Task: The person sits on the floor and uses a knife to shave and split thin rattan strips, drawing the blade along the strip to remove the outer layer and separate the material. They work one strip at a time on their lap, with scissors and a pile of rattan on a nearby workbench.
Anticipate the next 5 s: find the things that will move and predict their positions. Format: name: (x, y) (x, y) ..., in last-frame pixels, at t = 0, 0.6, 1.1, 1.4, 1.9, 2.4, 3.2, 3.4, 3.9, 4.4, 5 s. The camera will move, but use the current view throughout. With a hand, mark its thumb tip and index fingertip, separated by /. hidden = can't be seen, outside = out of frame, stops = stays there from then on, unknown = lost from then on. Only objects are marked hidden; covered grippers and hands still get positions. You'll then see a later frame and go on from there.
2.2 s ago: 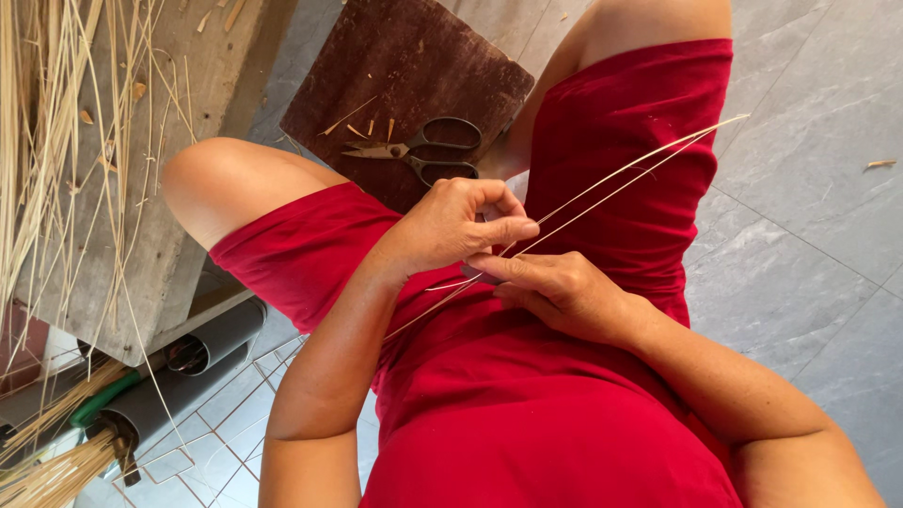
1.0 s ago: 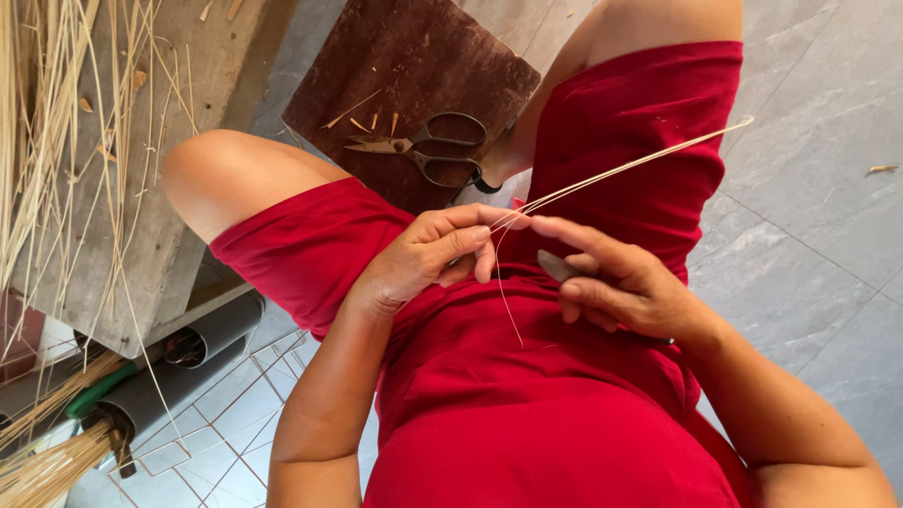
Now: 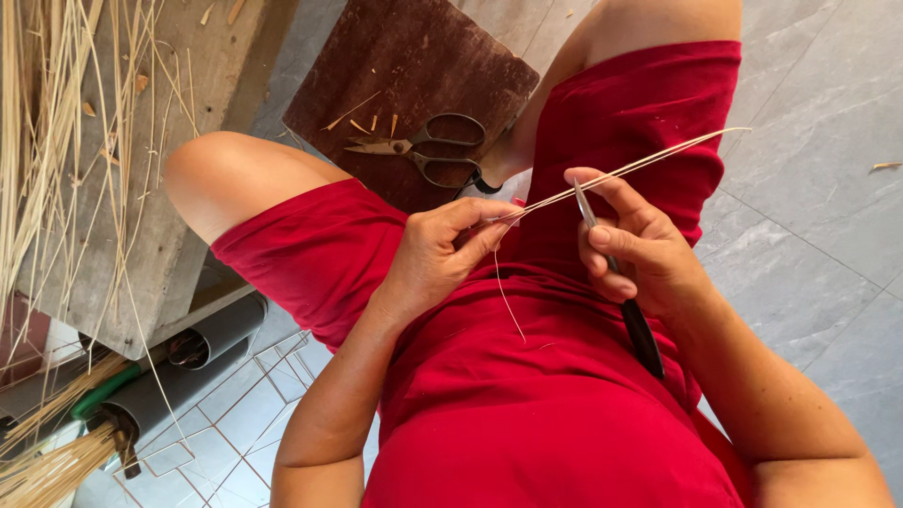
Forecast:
black-handled knife: (614, 268) (594, 271) (581, 261) (571, 241) (569, 232) (558, 221) (554, 246) (564, 256) (583, 247) (587, 245) (592, 242)
thin rattan strip: (550, 200) (552, 201) (550, 196) (555, 198) (554, 196) (573, 195) (578, 216) (586, 218) (573, 183) (569, 172) (567, 168)
left hand: (506, 228)/(519, 206) (510, 189)/(511, 179) (501, 182)/(507, 173) (508, 188)/(513, 178) (515, 205)/(520, 193) (521, 208)/(517, 177) (550, 204)/(573, 217) (569, 205)/(574, 228) (552, 190)/(558, 199) (544, 185)/(553, 194) (545, 184)/(554, 195)
right hand: (600, 231)/(574, 176) (577, 239)/(545, 192) (557, 248)/(540, 216) (565, 257)/(567, 188) (555, 241)/(565, 171) (550, 237)/(547, 176) (559, 270)/(540, 212) (568, 277)/(546, 224) (564, 262)/(579, 211) (557, 251)/(563, 209) (559, 237)/(565, 203)

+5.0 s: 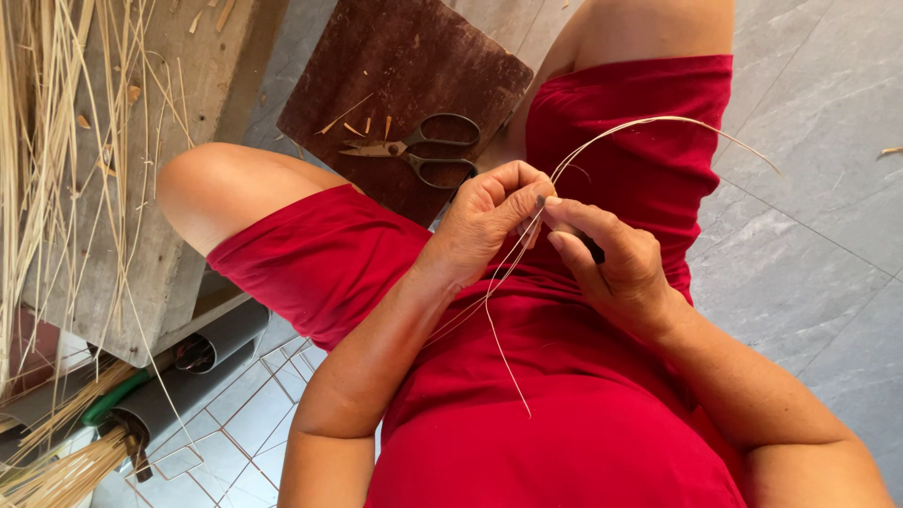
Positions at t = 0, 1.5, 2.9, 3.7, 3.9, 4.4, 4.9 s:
black-handled knife: (587, 244) (409, 63) (436, 84) stops
black-handled scissors: (413, 150) (413, 150) (483, 216) (432, 160) (433, 157) (438, 160) (483, 241)
thin rattan strip: (562, 168) (503, 100) (471, 69) (466, 57) (475, 58) (474, 59) (463, 110)
left hand: (539, 185)/(549, 196) (413, 131)/(427, 119) (371, 92)/(370, 101) (369, 93)/(359, 97) (373, 98)/(367, 100) (379, 107)/(369, 101) (308, 68)/(290, 43)
right hand: (555, 238)/(559, 204) (396, 67)/(374, 27) (500, 249)/(491, 213) (508, 142)/(439, 197) (500, 139)/(434, 192) (495, 150)/(435, 193) (482, 266)/(481, 249)

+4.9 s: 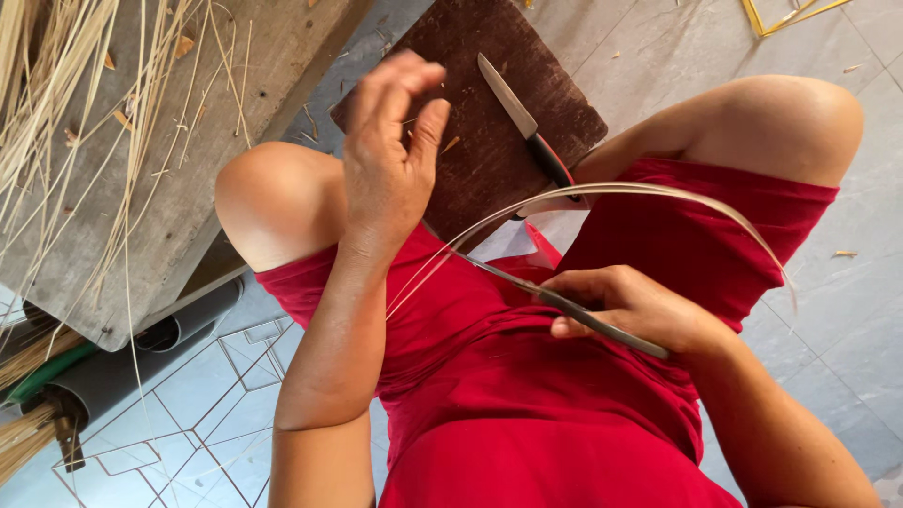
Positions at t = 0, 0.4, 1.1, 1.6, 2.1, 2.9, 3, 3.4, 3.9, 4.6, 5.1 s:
black-handled knife: (528, 127) (528, 127) (528, 127) (528, 127) (529, 123) (640, 198) (668, 199) (724, 175) (654, 191) (582, 274) (593, 262)
black-handled scissors: (557, 302) (506, 242) (598, 319) (525, 236) (482, 160) stops
thin rattan strip: (600, 188) (616, 195) (606, 171) (634, 188) (618, 193) (565, 218) (564, 225) (539, 218) (633, 206) (623, 180) (674, 212)
left hand: (445, 98)/(435, 69) (537, 191)/(529, 138) (524, 171)/(534, 159) (552, 192)/(560, 181) (519, 162)/(537, 178) (317, 228)/(349, 222) (318, 241)/(350, 233) (321, 289)/(349, 286) (498, 314)/(500, 266) (506, 282)/(518, 282) (488, 313)/(496, 308)
right hand: (551, 326)/(537, 299) (501, 244)/(516, 211) (623, 355)/(587, 293) (513, 223)/(529, 192) (519, 146)/(525, 87) (621, 233)/(591, 169) (618, 253)/(609, 191) (686, 202)/(660, 201) (611, 220)/(589, 222) (592, 311)/(579, 241) (597, 286)/(585, 247)

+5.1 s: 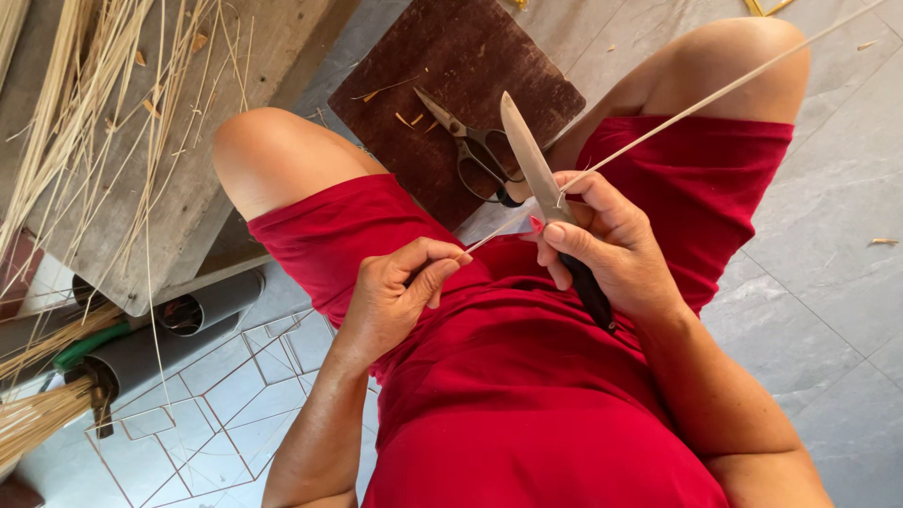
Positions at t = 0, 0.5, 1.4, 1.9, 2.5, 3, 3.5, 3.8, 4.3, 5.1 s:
black-handled knife: (556, 212) (554, 210) (524, 224) (521, 258) (652, 181) (618, 216) (554, 218) (517, 262) (524, 256) (522, 237)
thin rattan strip: (621, 151) (603, 152) (565, 160) (528, 140) (555, 160) (543, 163) (577, 142) (521, 143) (538, 153) (555, 161)
left hand: (454, 261)/(464, 258) (449, 274)/(458, 269) (493, 251)/(502, 253) (464, 237)/(480, 246) (459, 253)/(476, 268) (472, 240)/(505, 250) (469, 240)/(476, 235) (460, 239)/(478, 252) (465, 248)/(482, 240) (483, 253)/(498, 237)
right hand: (551, 226)/(542, 193) (549, 222)/(543, 195) (524, 240)/(515, 215) (522, 283)/(532, 182) (653, 178)/(678, 100) (623, 235)/(610, 154) (556, 244)/(543, 161) (512, 286)/(512, 180) (519, 279)/(507, 189) (518, 258)/(507, 204)

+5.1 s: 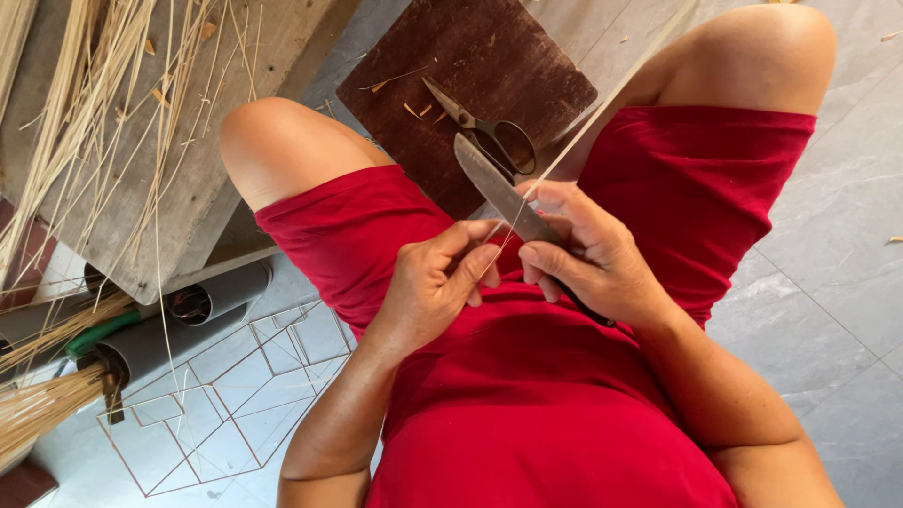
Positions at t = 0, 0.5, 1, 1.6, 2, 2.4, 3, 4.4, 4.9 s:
black-handled knife: (532, 229) (544, 218) (533, 228) (539, 227) (523, 233) (523, 238) (533, 225) (547, 199) (639, 163)
thin rattan strip: (567, 151) (575, 156) (577, 155) (572, 162) (560, 155) (564, 157) (562, 170) (562, 178) (541, 222)
left hand: (492, 244)/(508, 228) (488, 246)/(508, 246) (501, 243)/(507, 255) (476, 269)/(483, 278) (494, 246)/(503, 235) (494, 241)/(497, 244) (514, 266)/(514, 241) (492, 249)/(496, 264) (458, 283)/(461, 299)
right hand: (528, 249)/(517, 194) (540, 235)/(531, 191) (532, 243)/(526, 203) (538, 241)/(532, 208) (519, 251)/(511, 203) (525, 256)/(514, 208) (530, 245)/(524, 207) (550, 221)/(547, 193) (627, 180)/(625, 148)

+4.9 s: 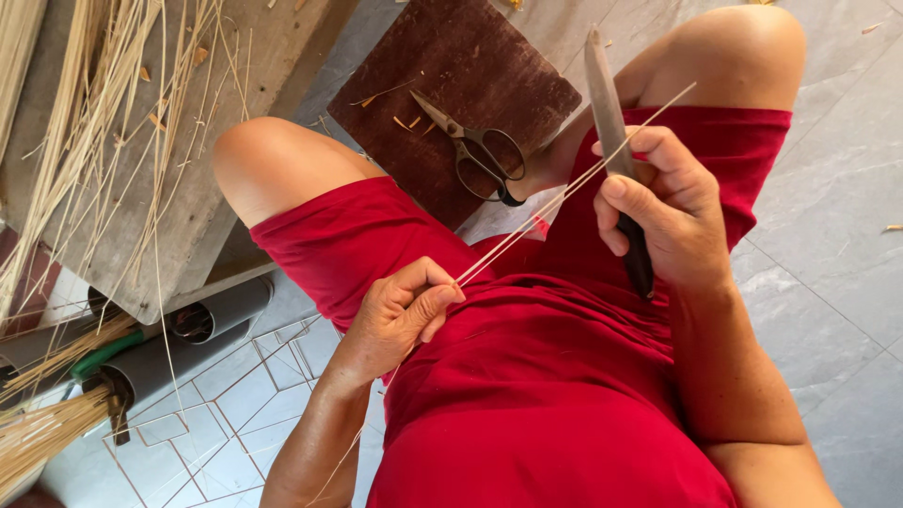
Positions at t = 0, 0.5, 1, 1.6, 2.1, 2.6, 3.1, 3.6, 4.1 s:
black-handled knife: (619, 164) (626, 153) (615, 162) (623, 148) (868, 105) (723, 294) (664, 239) (628, 175) (590, 214)
thin rattan strip: (529, 226) (527, 228) (522, 216) (526, 212) (473, 158) (472, 145) (540, 160) (575, 164) (586, 159)
left hand: (451, 289)/(455, 305) (450, 292)/(454, 308) (450, 285)/(458, 298) (449, 276)/(467, 289) (421, 251)/(441, 259) (427, 247)/(435, 236) (478, 234)/(494, 224) (466, 259)/(482, 253) (465, 264)/(479, 260)
right hand: (609, 181)/(606, 150) (616, 167)/(613, 139) (599, 177)/(645, 98) (617, 165)/(631, 113) (898, 83)/(873, 71) (692, 177)/(673, 181) (667, 254)/(658, 178) (626, 170)/(611, 115) (582, 209)/(557, 168)

